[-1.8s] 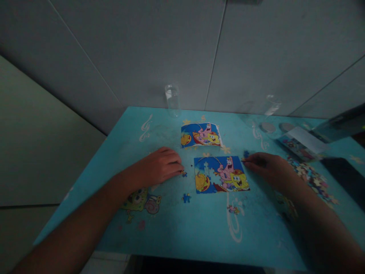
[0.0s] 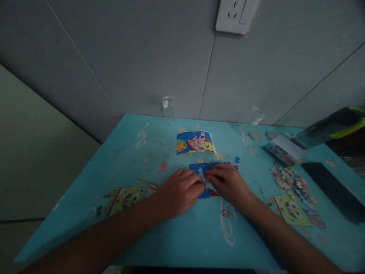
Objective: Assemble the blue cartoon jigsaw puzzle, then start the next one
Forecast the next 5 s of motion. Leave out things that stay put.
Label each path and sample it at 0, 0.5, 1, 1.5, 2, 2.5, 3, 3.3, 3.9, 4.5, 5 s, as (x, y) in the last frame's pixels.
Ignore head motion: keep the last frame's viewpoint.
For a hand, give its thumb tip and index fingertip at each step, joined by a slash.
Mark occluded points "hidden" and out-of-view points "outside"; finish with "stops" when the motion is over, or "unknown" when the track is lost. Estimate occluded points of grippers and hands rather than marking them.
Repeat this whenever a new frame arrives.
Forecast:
pink and yellow jigsaw piece: (226, 213) (226, 213) (226, 213) (226, 213) (226, 213) (226, 213) (224, 213) (224, 213) (217, 215) (213, 214) (213, 216)
left hand: (201, 192)/(207, 190) (198, 193)/(208, 185) (200, 193)/(209, 184) (199, 192)/(211, 183) (202, 190)/(213, 180) (200, 189)/(211, 180) (201, 190)/(213, 181) (200, 192)/(213, 181) (201, 195)/(212, 183) (174, 161)/(181, 156) (163, 150)/(167, 147)
right hand: (208, 176)/(204, 174) (208, 176)/(212, 182) (213, 174)/(211, 177) (226, 173)/(219, 171) (228, 173)/(220, 172) (229, 206)/(225, 206) (227, 214)/(226, 216) (230, 217)/(227, 215) (222, 219)/(217, 223) (218, 216)/(213, 219) (219, 217)/(214, 219)

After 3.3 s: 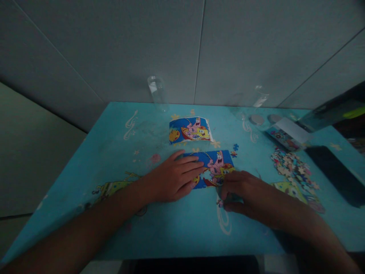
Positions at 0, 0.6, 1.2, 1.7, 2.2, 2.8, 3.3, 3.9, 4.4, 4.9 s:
blue jigsaw piece with yellow tip: hidden hidden (176, 195) (176, 195) (176, 195) (176, 203) (196, 194) (207, 168) (208, 169) (204, 173)
pink and yellow jigsaw piece: (221, 203) (213, 206) (209, 205) (209, 206) hidden hidden (208, 209) stops
left hand: (195, 183)/(209, 171) (196, 186)/(208, 173) (165, 152)/(173, 145) (152, 140)/(157, 137) (165, 149)/(169, 147) (170, 156)/(174, 154) (171, 157)/(174, 155) (172, 159)/(175, 158) stops
right hand: (226, 206)/(224, 205) (218, 210)/(213, 214) (214, 206)/(208, 209) (215, 207)/(210, 209) (191, 204)/(190, 204) (181, 206)/(181, 203) (200, 197)/(199, 198) (214, 171)/(209, 172) (215, 172)/(209, 173) (210, 181)/(208, 180)

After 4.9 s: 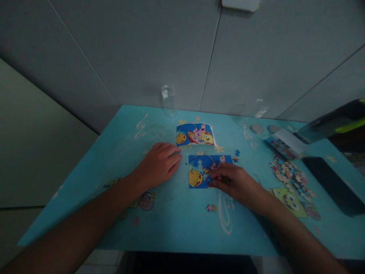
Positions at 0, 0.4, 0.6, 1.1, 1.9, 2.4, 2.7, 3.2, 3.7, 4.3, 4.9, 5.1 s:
blue jigsaw piece with yellow tip: (208, 175) (210, 177) (212, 177) (213, 176) (210, 175) (211, 176) (211, 175) (208, 193) (196, 210) stops
pink and yellow jigsaw piece: (211, 208) (211, 208) (211, 208) (211, 208) (211, 208) (211, 208) (211, 208) (211, 208) (209, 208) (209, 183) (208, 170) (213, 168)
right hand: (213, 183)/(211, 181) (215, 182)/(215, 183) (217, 180)/(216, 180) (218, 178)/(215, 176) (215, 178)/(212, 175) (216, 177)/(211, 174) (217, 178)/(211, 174) (212, 195)/(212, 198) (215, 214)/(213, 212) (217, 184)/(210, 186) (217, 174)/(208, 169) (220, 170)/(214, 169)

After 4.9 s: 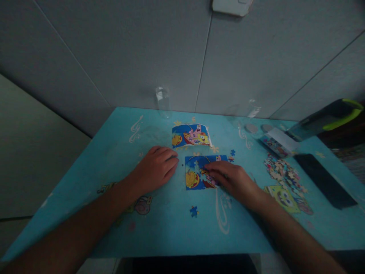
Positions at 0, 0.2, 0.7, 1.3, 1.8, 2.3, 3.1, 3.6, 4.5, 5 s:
pink and yellow jigsaw piece: (204, 170) (209, 168) (206, 175) (208, 175) (207, 177) (209, 174) (207, 176) (204, 182) hidden hidden
left hand: (176, 165)/(179, 164) (175, 166)/(179, 164) (176, 166)/(179, 164) (176, 166)/(179, 164) (175, 165)/(178, 164) (175, 166)/(179, 164) (176, 166)/(179, 164) (176, 166)/(179, 163) (183, 187)/(191, 180) (183, 187)/(191, 180)
right hand: (213, 175)/(205, 170) (216, 170)/(210, 169) (212, 179)/(206, 174) (215, 175)/(209, 172) (213, 180)/(207, 179) (215, 175)/(209, 174) (213, 179)/(206, 176) (212, 186)/(203, 185) (198, 219)/(195, 214) (201, 216)/(196, 209)

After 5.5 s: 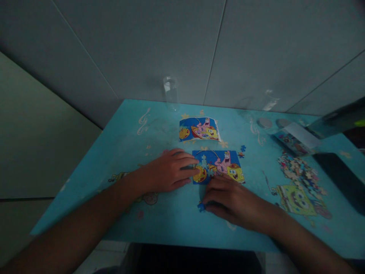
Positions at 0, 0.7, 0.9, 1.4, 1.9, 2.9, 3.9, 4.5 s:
blue jigsaw piece with yellow tip: (201, 206) (201, 209) (201, 210) (201, 211) (214, 170) (209, 203) stops
right hand: (209, 210)/(204, 209) (207, 217)/(205, 206) (205, 219)/(202, 209) (207, 216)/(203, 214) (221, 176)/(217, 177) (245, 157)/(243, 155) (246, 151)/(244, 147) (246, 152)/(245, 150)

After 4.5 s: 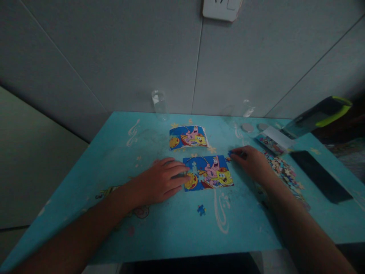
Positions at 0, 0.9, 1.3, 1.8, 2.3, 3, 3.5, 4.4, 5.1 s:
plain blue jigsaw piece: (230, 153) (221, 156) (208, 169) (210, 172) (208, 174) (208, 179) (208, 176) (208, 177) (204, 176)
right hand: (233, 155)/(232, 154) (225, 155)/(221, 161) (214, 174)/(209, 171) (218, 179)/(212, 176) (213, 184)/(208, 176) (212, 190)/(210, 180) (212, 187)/(209, 178) (213, 183)/(211, 180) (214, 187)/(205, 181)

